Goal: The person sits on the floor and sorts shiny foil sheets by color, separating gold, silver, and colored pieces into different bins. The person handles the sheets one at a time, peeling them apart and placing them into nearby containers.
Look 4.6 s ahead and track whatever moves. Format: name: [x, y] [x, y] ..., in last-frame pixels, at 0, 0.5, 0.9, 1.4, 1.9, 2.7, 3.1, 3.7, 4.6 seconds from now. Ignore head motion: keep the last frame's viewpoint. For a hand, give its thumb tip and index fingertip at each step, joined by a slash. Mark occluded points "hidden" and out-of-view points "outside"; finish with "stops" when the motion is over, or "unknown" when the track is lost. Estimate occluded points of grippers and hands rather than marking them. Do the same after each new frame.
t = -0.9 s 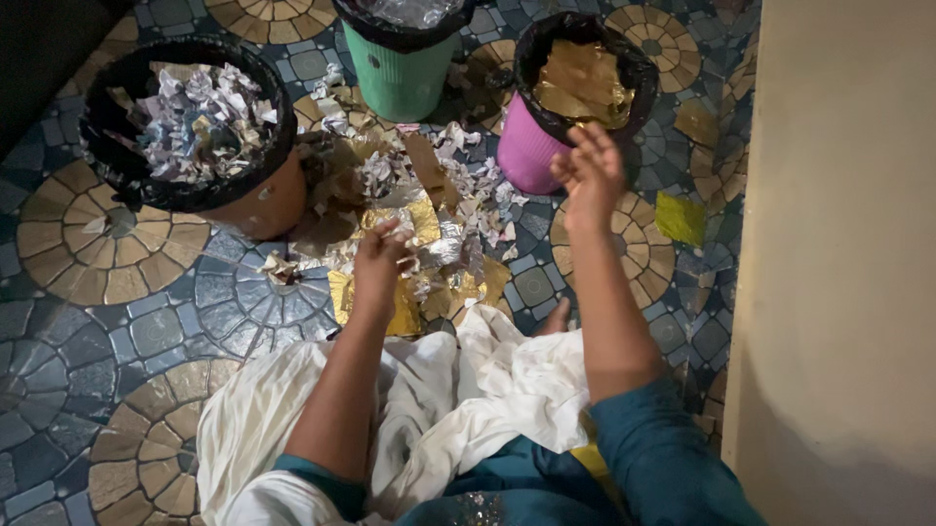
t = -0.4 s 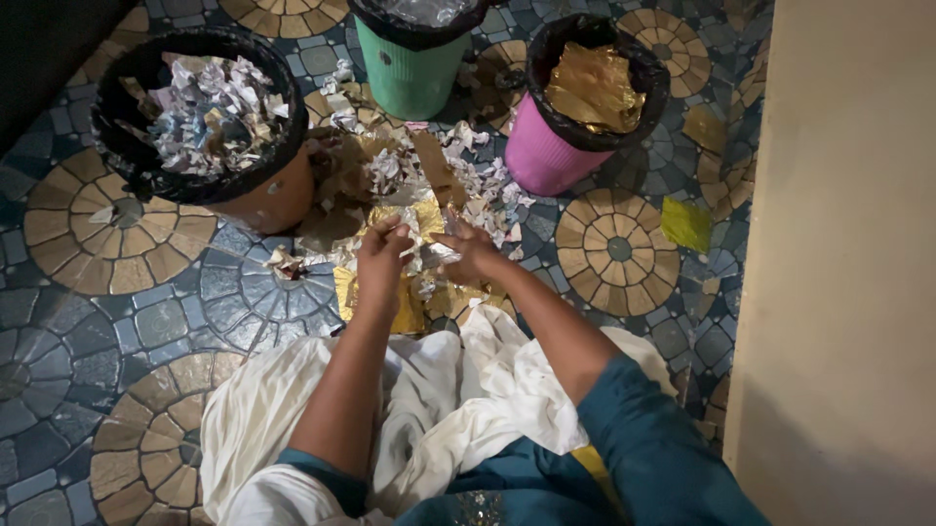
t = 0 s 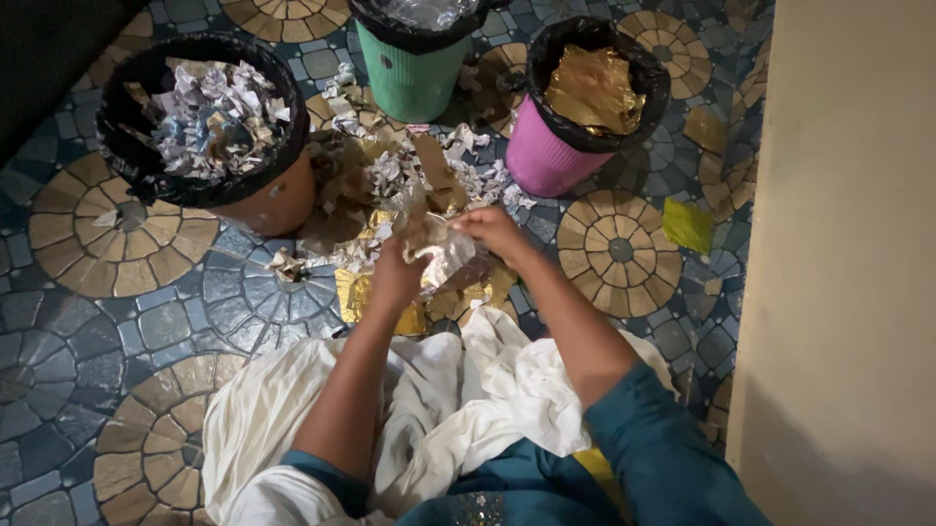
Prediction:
orange foil sheet with silver back: [442, 248] [441, 200] [393, 206] [393, 221] [390, 237] [430, 226] [407, 229] [420, 231] [406, 261]
crinkled gold foil sheet: hidden [428, 268] [428, 268] [468, 242] [478, 236] [478, 296] [513, 289] stops
gold foil sheet with silver back: hidden hidden hidden hidden [433, 224] [458, 222] [469, 221] [446, 202] [428, 226]
left hand: [432, 256]/[416, 228] [420, 231]/[416, 222] [376, 225]/[384, 211] [376, 230]/[376, 219] [397, 232]/[386, 217] [446, 257]/[438, 231] [406, 236]/[405, 223] [409, 231]/[420, 232] [405, 234]/[413, 230]
right hand: [457, 229]/[451, 228] [473, 200]/[467, 186] [450, 243]/[442, 236] [481, 218]/[484, 209] [497, 202]/[498, 190] [465, 222]/[453, 190] [486, 198]/[484, 194] [450, 236]/[451, 229] [531, 288]/[534, 286]

